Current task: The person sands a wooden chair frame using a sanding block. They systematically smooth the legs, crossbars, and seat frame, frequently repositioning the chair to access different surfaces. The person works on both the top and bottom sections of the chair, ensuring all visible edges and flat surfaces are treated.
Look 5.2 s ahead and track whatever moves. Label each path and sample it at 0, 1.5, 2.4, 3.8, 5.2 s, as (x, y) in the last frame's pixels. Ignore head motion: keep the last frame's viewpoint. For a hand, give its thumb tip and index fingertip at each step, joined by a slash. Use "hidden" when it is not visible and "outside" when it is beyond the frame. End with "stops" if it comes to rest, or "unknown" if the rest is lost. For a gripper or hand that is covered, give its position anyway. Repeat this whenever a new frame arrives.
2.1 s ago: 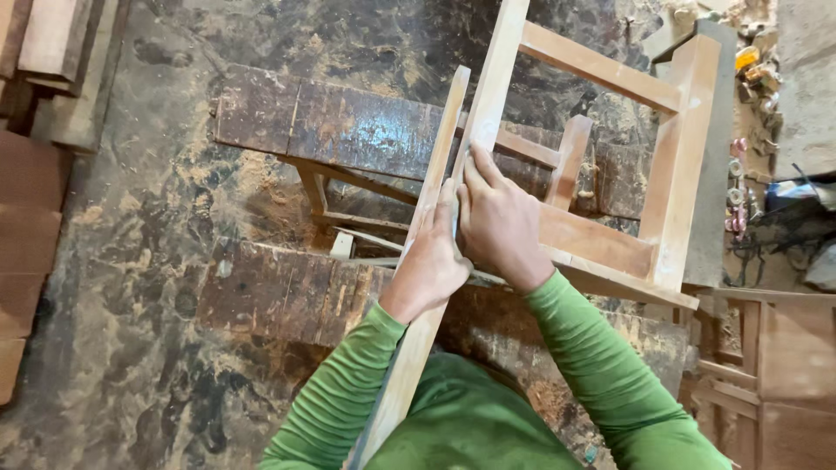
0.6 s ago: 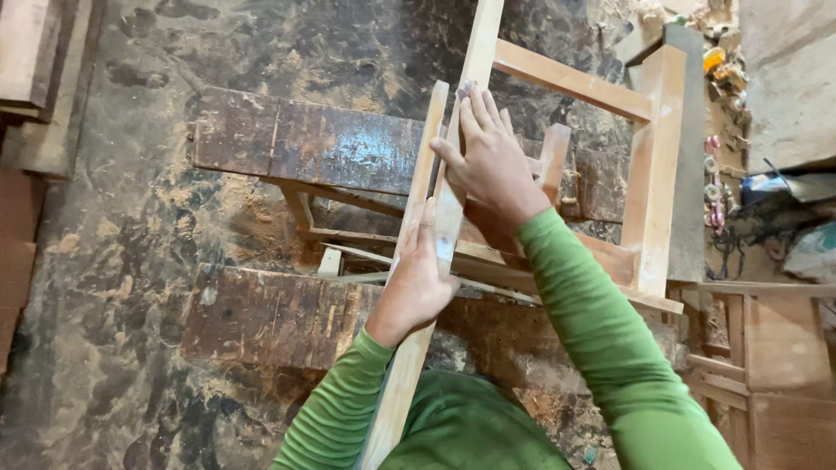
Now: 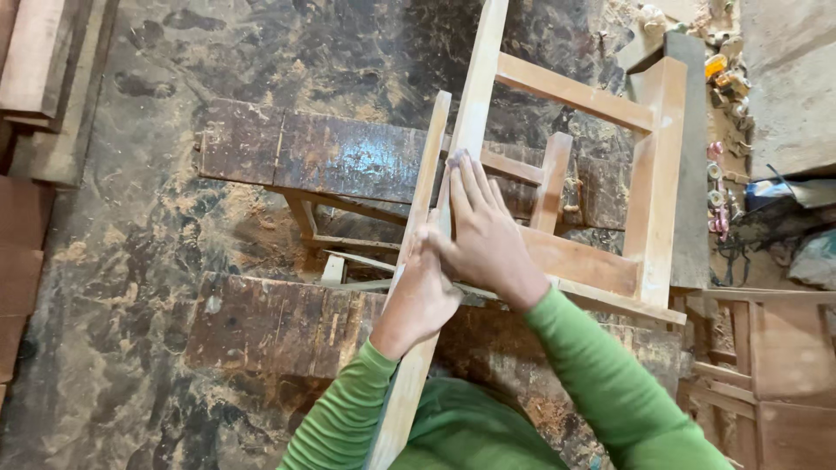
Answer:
dark purple-brown sanding block: (458, 163) (468, 123) hidden (494, 56) hidden
left hand: (455, 282)/(432, 216) (447, 283)/(423, 217) (448, 287)/(425, 214) (451, 285)/(426, 204) (458, 292)/(443, 254)
right hand: (422, 227)/(462, 162) (418, 178)/(462, 118) (418, 115)/(469, 72) (431, 96)/(487, 61) (421, 235)/(460, 172)

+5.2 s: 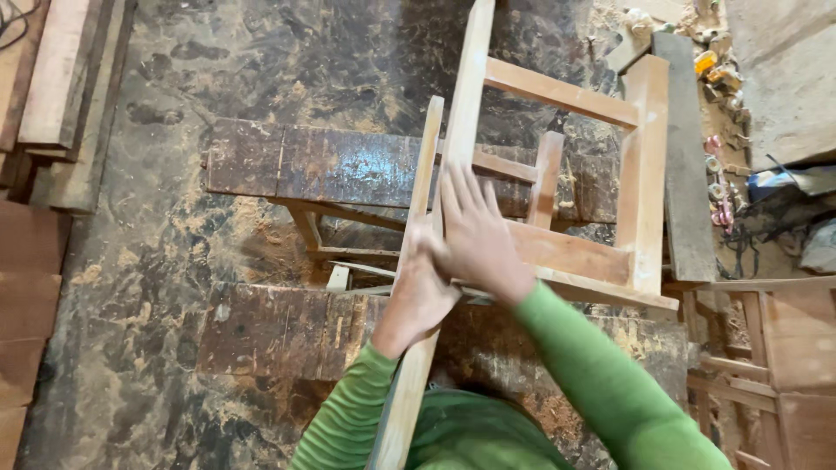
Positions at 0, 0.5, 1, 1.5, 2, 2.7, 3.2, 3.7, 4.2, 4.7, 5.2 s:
dark purple-brown sanding block: hidden (436, 232) (453, 174) (451, 184) (431, 273) (436, 285) (444, 214) (438, 251) (433, 243) (431, 225) (439, 210)
left hand: (456, 286)/(441, 250) (459, 299)/(432, 227) (445, 303)/(419, 240) (439, 300)/(412, 227) (434, 351)/(408, 276) (436, 358)/(412, 278) (426, 358)/(411, 286) (424, 356)/(409, 282) (438, 251)/(419, 243) (444, 222)/(433, 212) (453, 208)/(424, 224)
right hand: (416, 230)/(451, 169) (399, 316)/(433, 233) (411, 240)/(453, 176) (449, 224)/(451, 171) (414, 335)/(425, 275) (418, 365)/(430, 272) (423, 274)/(441, 199) (412, 334)/(434, 237) (483, 228)/(482, 204) (480, 230)/(483, 223) (479, 229)/(488, 229)

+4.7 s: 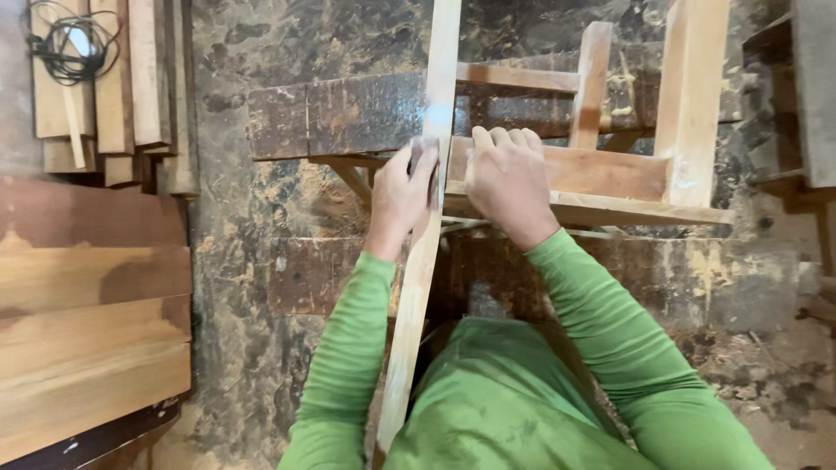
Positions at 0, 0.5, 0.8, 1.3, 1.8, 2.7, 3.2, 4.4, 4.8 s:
light wooden chair frame: (562, 170) (566, 169) (563, 171) (561, 171) (561, 171) (561, 169) (563, 174) (584, 175) (572, 178)
dark purple-brown sanding block: (423, 155) (430, 139) (433, 140) (423, 144) (426, 180) (421, 178) (421, 131) (498, 192) (702, 216)
left hand: (432, 149)/(427, 142) (443, 133)/(418, 156) (443, 134)/(419, 147) (430, 144)/(416, 153) (436, 171)/(418, 176) (432, 164)/(417, 167) (430, 125)/(410, 125) (491, 208)/(489, 189) (467, 223)/(435, 149)
right hand: (473, 152)/(477, 144) (471, 152)/(481, 150) (470, 154)/(481, 154) (466, 154)/(480, 154) (468, 154)/(482, 152) (464, 155)/(480, 150) (460, 158)/(477, 151) (509, 242)/(517, 202) (690, 255)/(705, 220)

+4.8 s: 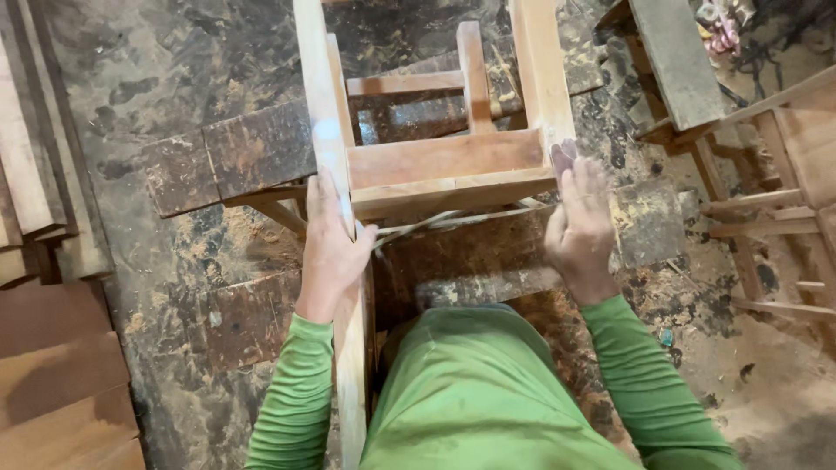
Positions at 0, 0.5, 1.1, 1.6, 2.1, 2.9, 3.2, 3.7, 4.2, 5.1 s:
light wooden chair frame: (444, 159) (449, 156) (442, 156) (438, 159) (434, 157) (468, 137) (468, 138) stops
dark purple-brown sanding block: (566, 163) (393, 174) (387, 177) (345, 192) (651, 169) (584, 132) (581, 132) (571, 136) (565, 129) (574, 96)
left hand: (371, 226)/(317, 165) (358, 226)/(316, 162) (355, 223)/(313, 159) (358, 219)/(311, 161) (350, 222)/(304, 161) (517, 127)/(492, 110) (514, 131)/(493, 124) stops
right hand: (568, 199)/(569, 166) (418, 215)/(400, 185) (427, 210)/(405, 187) (382, 231)/(356, 200) (677, 200)/(667, 162) (570, 132)/(596, 128) (563, 138)/(596, 110) (554, 141)/(587, 107) (550, 139)/(586, 107) (554, 123)/(587, 90)

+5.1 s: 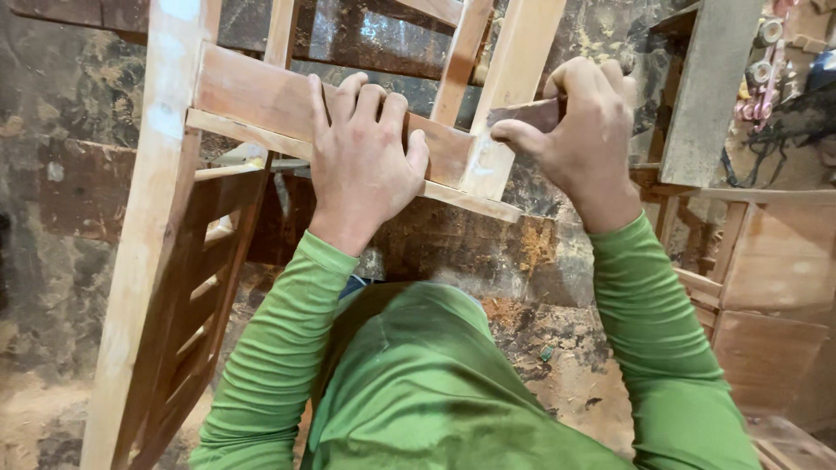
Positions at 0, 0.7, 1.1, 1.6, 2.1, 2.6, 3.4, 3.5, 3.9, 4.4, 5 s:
dark purple-brown sanding block: (525, 119) (522, 133) (510, 147) (537, 122) (586, 142) (504, 162) (513, 159) (491, 155) (506, 161) (500, 148) (499, 156)
left hand: (418, 135)/(397, 109) (418, 132)/(396, 106) (417, 131)/(397, 107) (417, 128)/(396, 108) (420, 132)/(401, 105) (446, 146)/(417, 106) (436, 143)/(415, 115) (432, 140)/(415, 115) (424, 142)/(414, 117) stops
right hand: (484, 142)/(544, 119) (480, 156)/(538, 134) (482, 153)/(543, 130) (511, 121)/(562, 119) (590, 177)/(585, 143) (500, 163)/(515, 137) (482, 161)/(520, 153) (473, 159)/(511, 147) (486, 167)/(530, 154) (472, 166)/(513, 153) (479, 158)/(519, 147)

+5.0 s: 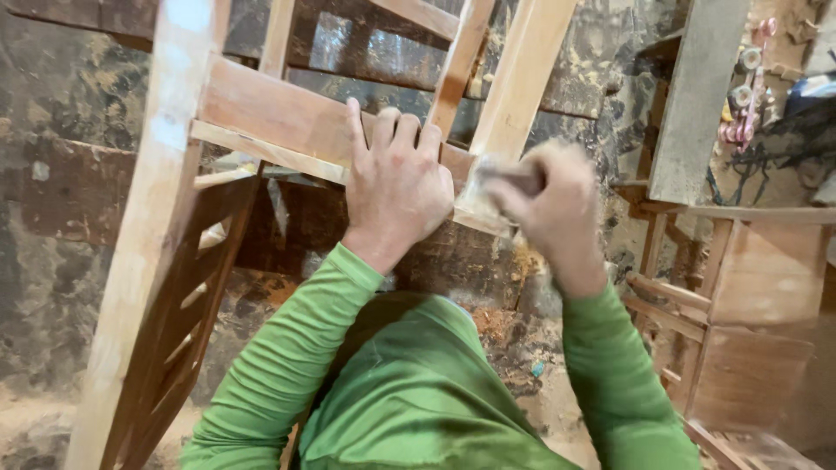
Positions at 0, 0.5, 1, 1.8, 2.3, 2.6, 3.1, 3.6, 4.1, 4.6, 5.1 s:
dark purple-brown sanding block: (509, 179) (523, 170) (529, 164) (501, 198) (525, 181) (530, 174) (518, 177) (512, 190) (503, 195) (510, 181) (521, 162)
right hand: (489, 179)/(529, 171) (493, 179)/(533, 174) (501, 175)/(537, 178) (486, 186)/(524, 182) (501, 181)/(540, 172) (501, 184)/(538, 182) (492, 188)/(529, 188) (490, 194)/(529, 183) (491, 189)/(527, 183) (490, 179)/(527, 169) (497, 170)/(532, 168)

